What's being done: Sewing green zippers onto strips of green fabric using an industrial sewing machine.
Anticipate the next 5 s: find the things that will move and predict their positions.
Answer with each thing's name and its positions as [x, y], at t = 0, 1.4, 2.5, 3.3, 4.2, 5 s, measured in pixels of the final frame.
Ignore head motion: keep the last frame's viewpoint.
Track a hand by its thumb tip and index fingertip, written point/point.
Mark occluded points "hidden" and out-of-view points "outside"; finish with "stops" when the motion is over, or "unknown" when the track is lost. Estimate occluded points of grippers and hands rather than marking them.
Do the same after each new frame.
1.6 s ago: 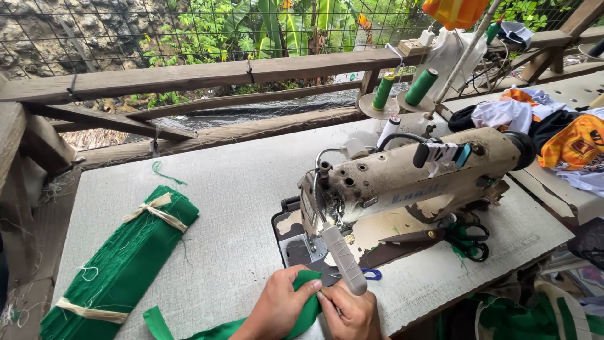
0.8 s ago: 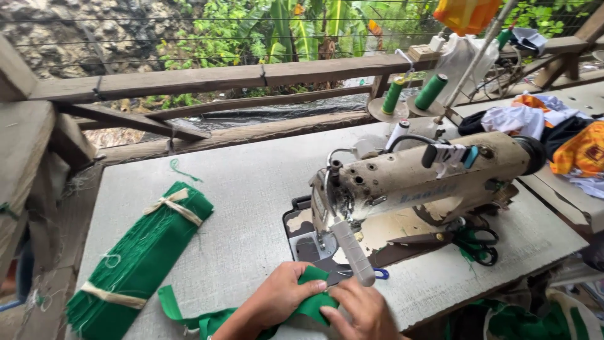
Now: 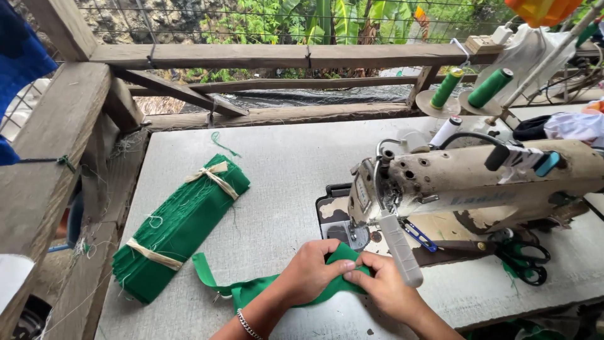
green fabric strip with zipper: [316, 286] [324, 289] [326, 283] [337, 280] [333, 294] [336, 295]
left hand: [350, 265]/[341, 270] [354, 261]/[362, 257] [347, 255]/[347, 247] [357, 265]/[355, 264] [351, 273]/[351, 272] [354, 275]/[350, 262]
right hand: [348, 272]/[358, 279] [350, 264]/[349, 260] [352, 271]/[346, 269] [360, 270]/[355, 268] [358, 277]/[354, 274] [359, 274]/[354, 286]

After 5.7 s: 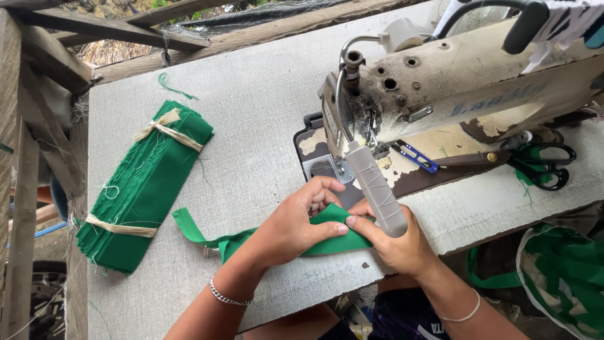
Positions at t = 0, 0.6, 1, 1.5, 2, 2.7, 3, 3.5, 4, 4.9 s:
green fabric strip with zipper: [321, 241] [326, 238] [325, 236] [328, 236] [330, 223] [272, 222] [272, 223] [272, 222] [269, 220] [265, 218]
left hand: [340, 226]/[342, 195] [341, 214]/[338, 218] [344, 213]/[334, 217] [340, 216]/[343, 207] [336, 200]/[339, 197] [336, 187]/[334, 186] [337, 182]/[336, 185] [335, 180]/[338, 183] [329, 180]/[330, 182] [349, 223]/[337, 194]
right hand: [353, 220]/[348, 222] [351, 219]/[348, 218] [354, 221]/[351, 212] [355, 217]/[352, 221] [354, 205]/[351, 209] [352, 194]/[353, 193] [349, 207]/[350, 201] [363, 205]/[346, 196] stops

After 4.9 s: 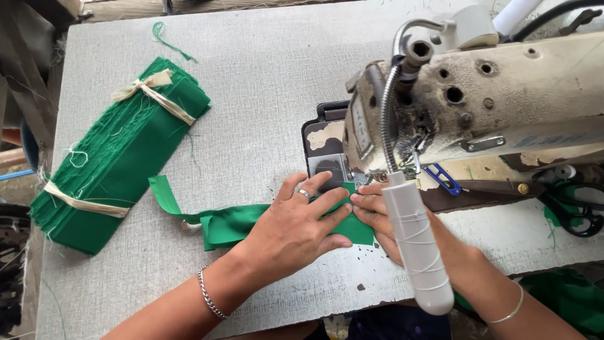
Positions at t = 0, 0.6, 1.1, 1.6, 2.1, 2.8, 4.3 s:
green fabric strip with zipper: [257, 219] [250, 219] [252, 220] [248, 221] [249, 220] [249, 215] [246, 206]
left hand: [354, 243]/[345, 207] [349, 245]/[342, 208] [347, 246]/[339, 208] [345, 249]/[338, 208] [345, 250]/[339, 207] [347, 231]/[344, 199] [345, 226]/[338, 188]
right hand: [369, 224]/[354, 208] [361, 191]/[349, 183] [368, 197]/[357, 195] [364, 185]/[375, 189] [376, 194]/[361, 176] [368, 211]/[354, 194] [381, 198]/[354, 186]

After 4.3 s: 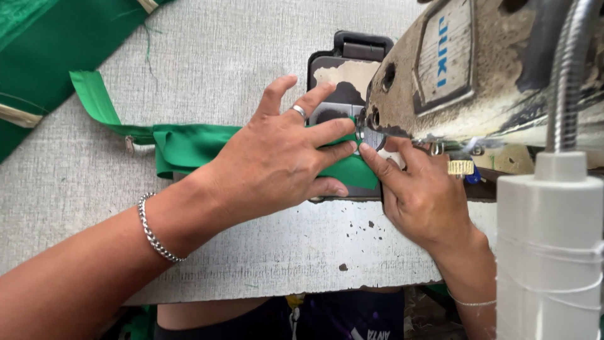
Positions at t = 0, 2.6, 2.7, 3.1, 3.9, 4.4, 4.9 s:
green fabric strip with zipper: [222, 144] [216, 164] [223, 193] [340, 234] [376, 276] [375, 282] [382, 290]
left hand: [345, 192]/[346, 144] [349, 196]/[350, 136] [364, 214]/[351, 149] [331, 333]/[325, 281] [365, 250]/[368, 254] [367, 262]/[362, 257] [374, 252]/[378, 239]

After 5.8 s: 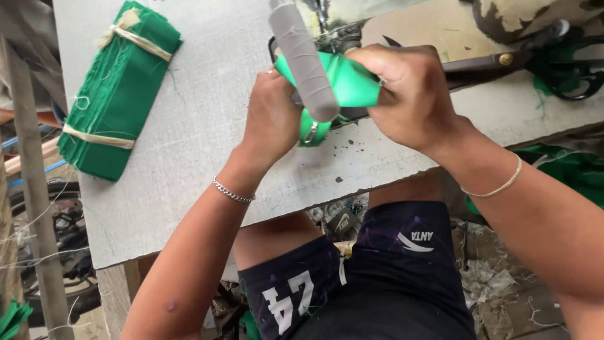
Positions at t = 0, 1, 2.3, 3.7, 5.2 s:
green fabric strip with zipper: [342, 83] [336, 164] [314, 117] [324, 122] [349, 111]
left hand: [299, 95]/[291, 107] [313, 153]/[330, 133] [317, 167]/[327, 148] [336, 165]/[338, 168] [335, 172]/[340, 154]
right hand: [354, 78]/[343, 75] [352, 178]/[336, 157] [351, 166]/[340, 159] [364, 179]/[357, 173] [351, 178]/[348, 167]

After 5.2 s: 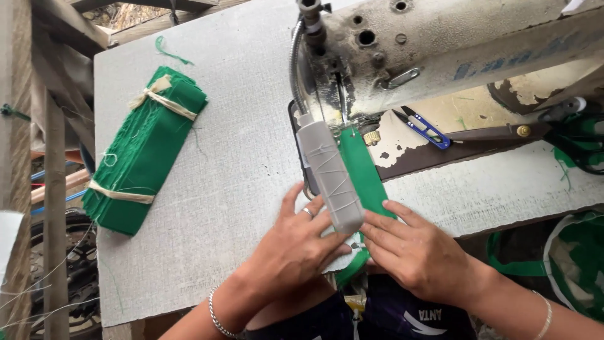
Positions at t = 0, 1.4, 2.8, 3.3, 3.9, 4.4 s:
green fabric strip with zipper: [366, 184] [323, 136] [322, 136] [323, 136] [322, 136] [319, 132]
left hand: [351, 246]/[357, 227] [323, 161]/[319, 166] [313, 155]/[318, 159] [315, 155]/[320, 159] [311, 161]/[320, 160] [319, 165]/[323, 156]
right hand: [368, 254]/[364, 240] [357, 189]/[348, 181] [358, 192]/[345, 177] [358, 189]/[345, 171] [365, 192]/[344, 170] [370, 162]/[341, 152]

